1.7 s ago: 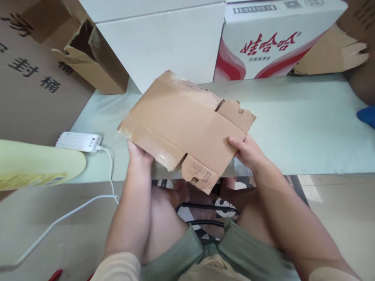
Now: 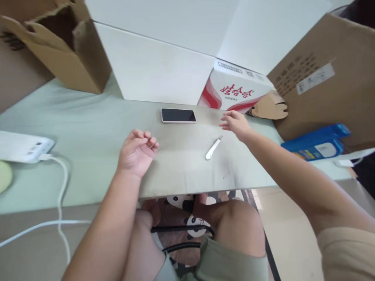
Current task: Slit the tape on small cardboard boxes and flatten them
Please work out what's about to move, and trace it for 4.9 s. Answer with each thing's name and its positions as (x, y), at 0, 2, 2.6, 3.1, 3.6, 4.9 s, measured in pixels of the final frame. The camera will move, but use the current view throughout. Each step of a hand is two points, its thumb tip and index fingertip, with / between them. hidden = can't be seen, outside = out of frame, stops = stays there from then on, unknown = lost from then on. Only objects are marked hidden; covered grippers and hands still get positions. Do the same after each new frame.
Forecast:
small taped cardboard box: (66, 52) (165, 157) (168, 158) (161, 156) (158, 111) (184, 161)
left hand: (149, 141)/(140, 139) (132, 135)/(124, 142) (161, 147)/(155, 128) (147, 143)/(152, 136) (140, 133)/(155, 141) (185, 158)/(187, 152)
right hand: (223, 118)/(224, 116) (217, 171)/(214, 173) (213, 166)/(209, 158) (216, 155)/(212, 150) (214, 176)/(199, 157) (211, 153)/(214, 153)

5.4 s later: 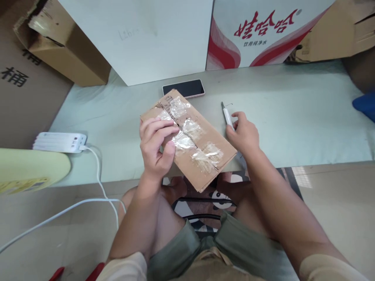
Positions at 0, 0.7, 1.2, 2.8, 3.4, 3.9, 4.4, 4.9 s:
white utility knife: (227, 117) (263, 141) (221, 160) hidden (208, 158) (212, 158) (266, 173) (258, 180)
left hand: (173, 141)/(180, 133) (174, 142)/(179, 133) (174, 142)/(175, 139) stops
right hand: (228, 128)/(230, 117) (263, 145)/(256, 132) (209, 160)/(206, 158) unknown

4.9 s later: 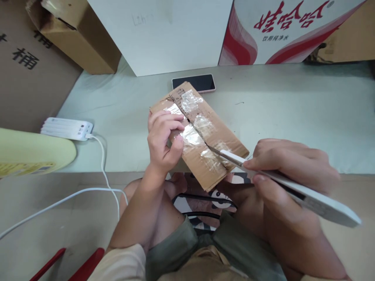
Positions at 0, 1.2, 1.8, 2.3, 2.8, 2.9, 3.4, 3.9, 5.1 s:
small taped cardboard box: (197, 135) (219, 153) (210, 149) (193, 140) (203, 137) (203, 132) (215, 106) (200, 118) (196, 115)
white utility knife: (284, 183) (295, 152) (273, 112) (248, 112) stops
left hand: (183, 136)/(184, 133) (205, 157)/(204, 148) (185, 145)/(187, 138) (155, 134)/(161, 127) (181, 145)/(188, 133) (184, 144)/(189, 131) (176, 137)/(184, 116) (181, 130)/(168, 120) (171, 154)/(176, 131)
right hand: (253, 173)/(253, 181) (257, 155)/(255, 136) (253, 119)/(258, 109) (230, 127)/(227, 134) (223, 128)/(218, 133) (225, 127)/(221, 130) (248, 123)/(236, 108) (229, 131)/(234, 114) (237, 118)/(227, 129)

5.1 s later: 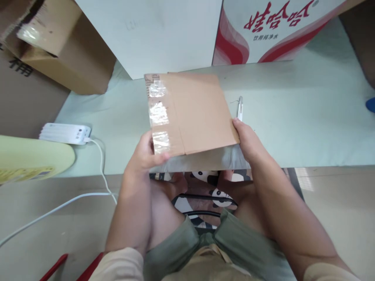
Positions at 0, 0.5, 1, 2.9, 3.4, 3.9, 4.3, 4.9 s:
small taped cardboard box: (190, 115) (186, 111) (186, 110) (189, 137) (188, 128) (163, 102) (174, 90) outside
left hand: (166, 153)/(171, 132) (183, 147)/(177, 123) (177, 142)/(170, 116) unknown
right hand: (231, 117)/(223, 127) (238, 114)/(228, 123) (214, 141)/(223, 110) (247, 120)/(240, 117) (251, 119)/(241, 119) (227, 124)/(227, 122) (245, 125)/(236, 126) outside

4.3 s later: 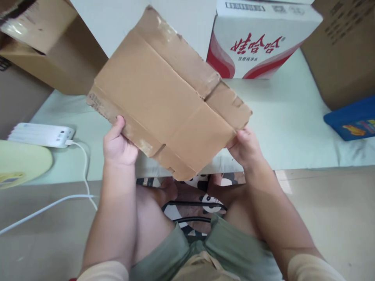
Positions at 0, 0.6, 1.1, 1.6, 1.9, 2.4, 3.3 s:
small taped cardboard box: (170, 98) (357, 54) (331, 39) (295, 66) stops
small cardboard box with torn corrugated patch: (50, 47) (50, 47) (50, 47) (50, 47) (50, 47) (54, 56) (163, 133)
left hand: (126, 113)/(130, 116) (134, 116)/(127, 127) (131, 122)/(121, 135) (109, 114)/(109, 128) (100, 112)/(96, 130) (85, 112)/(80, 136) (97, 113)/(99, 105)
right hand: (233, 131)/(225, 132) (329, 131)/(340, 141) (329, 71)/(340, 74) (233, 102)/(233, 96) (132, 96)/(126, 92) (61, 84)/(47, 64) (197, 145)/(197, 124)

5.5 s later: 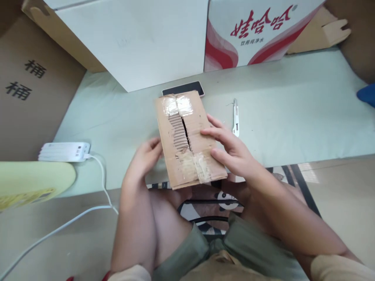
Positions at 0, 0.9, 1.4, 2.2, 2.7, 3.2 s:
small cardboard box with torn corrugated patch: (190, 139) (191, 138) (198, 135) (200, 129) stops
white utility knife: (236, 118) (236, 118) (231, 116) (300, 145) (265, 158) hidden
left hand: (164, 138)/(163, 135) (165, 146)/(170, 128) (175, 145)/(177, 127) (200, 172)/(204, 150) (212, 183)/(213, 156) (212, 183)/(212, 158)
right hand: (212, 153)/(200, 135) (228, 129)/(228, 117) (234, 129)/(234, 116) outside/(312, 142) (340, 131)/(290, 176) unknown

